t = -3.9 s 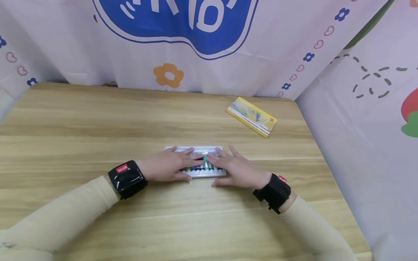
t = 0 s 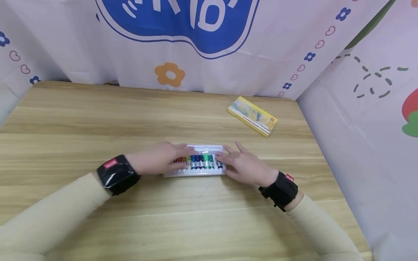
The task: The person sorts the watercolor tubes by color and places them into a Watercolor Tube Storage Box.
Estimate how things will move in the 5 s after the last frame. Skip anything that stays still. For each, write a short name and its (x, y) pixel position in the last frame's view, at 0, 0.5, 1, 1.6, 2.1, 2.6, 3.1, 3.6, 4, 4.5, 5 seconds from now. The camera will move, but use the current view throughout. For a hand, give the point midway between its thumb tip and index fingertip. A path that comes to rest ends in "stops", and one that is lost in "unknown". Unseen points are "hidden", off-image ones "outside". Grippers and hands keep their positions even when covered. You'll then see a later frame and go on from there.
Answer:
white tray of watercolor tubes: (195, 160) (195, 160) (195, 160) (195, 160) (195, 160) (195, 160) (195, 160) (195, 160) (196, 163) (202, 162) (219, 164)
left hand: (186, 161) (163, 167) (187, 166) (193, 166) (199, 165) (199, 166) (199, 165) (196, 168) (188, 170) (179, 168) (193, 163)
right hand: (213, 165) (210, 167) (205, 165) (203, 165) (207, 163) (207, 164) (206, 165) (204, 166) (205, 164) (214, 163) (231, 165)

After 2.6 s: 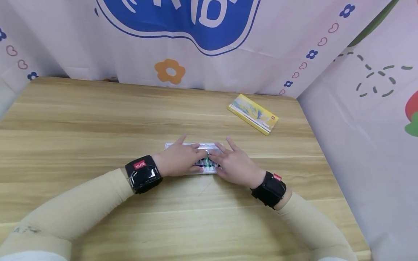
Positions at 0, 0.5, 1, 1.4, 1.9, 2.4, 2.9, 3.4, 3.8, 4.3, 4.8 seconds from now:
white tray of watercolor tubes: (196, 158) (196, 158) (196, 158) (196, 162) (201, 161) (219, 163) (222, 166) (222, 164) (223, 166) (225, 175) (224, 176)
yellow watercolor box: (253, 114) (253, 114) (253, 114) (253, 114) (253, 114) (253, 114) (254, 117) (243, 119) (201, 123) (171, 132) (172, 133)
left hand: (198, 164) (199, 163) (196, 167) (188, 169) (178, 166) (192, 162) (193, 164) (194, 162) (194, 164) (195, 170) (178, 166)
right hand: (206, 162) (206, 163) (203, 165) (204, 162) (214, 162) (231, 164) (259, 126) (252, 131) (217, 127) (191, 134) (218, 157)

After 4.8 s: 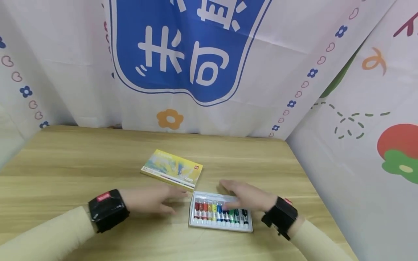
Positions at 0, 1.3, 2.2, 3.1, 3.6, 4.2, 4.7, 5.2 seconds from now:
white tray of watercolor tubes: (221, 212) (221, 207) (204, 212) (204, 206) (208, 200) (210, 188) stops
yellow watercolor box: (172, 170) (176, 164) (178, 164) (179, 162) (180, 161) (178, 157) stops
left hand: (176, 202) (158, 163) (169, 151) (168, 154) (168, 151) (165, 151) (164, 152) (163, 157)
right hand: (215, 193) (223, 213) (206, 222) (206, 218) (211, 211) (213, 198) (214, 194) (213, 194)

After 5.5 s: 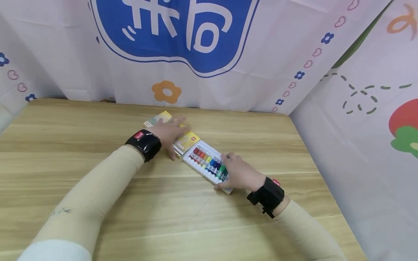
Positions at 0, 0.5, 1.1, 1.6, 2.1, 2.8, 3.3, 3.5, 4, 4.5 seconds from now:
white tray of watercolor tubes: (210, 165) (210, 164) (213, 163) (208, 164) (207, 163) (204, 160) (198, 160) (193, 160) (197, 163) (194, 164)
left hand: (176, 142) (181, 146) (182, 146) (184, 147) (184, 147) (184, 149) (183, 152) (183, 153) (165, 126) (163, 125)
right hand: (212, 170) (212, 168) (214, 167) (210, 169) (210, 170) (208, 166) (200, 165) (196, 163) (203, 174) (201, 177)

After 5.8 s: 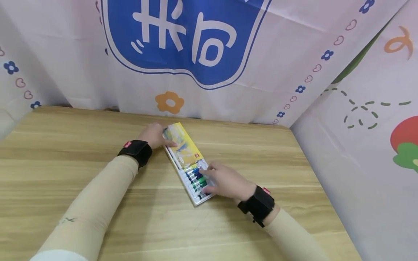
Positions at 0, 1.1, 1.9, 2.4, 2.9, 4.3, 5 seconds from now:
white tray of watercolor tubes: (194, 175) (192, 173) (188, 165) (189, 168) (186, 164) (181, 163) (182, 165)
yellow watercolor box: (182, 145) (182, 147) (181, 147) (180, 149) (179, 151) (177, 154) (178, 157)
left hand: (166, 134) (167, 135) (165, 136) (164, 137) (161, 141) (159, 143) (156, 150)
right hand: (195, 180) (200, 187) (197, 179) (200, 177) stops

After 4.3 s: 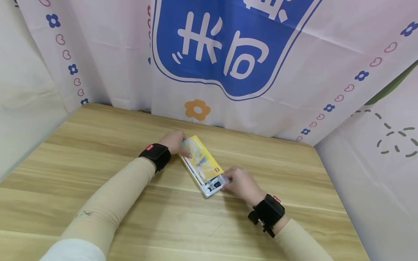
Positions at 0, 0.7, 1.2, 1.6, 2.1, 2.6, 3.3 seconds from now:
yellow watercolor box: (199, 159) (200, 163) (201, 164) (200, 164) (199, 165) (200, 163) (203, 169)
left hand: (184, 148) (181, 153) (183, 155) (182, 155) (182, 156) (182, 154) (176, 165)
right hand: (216, 183) (218, 184) (219, 184) (216, 181) (215, 179) (215, 175) (223, 173)

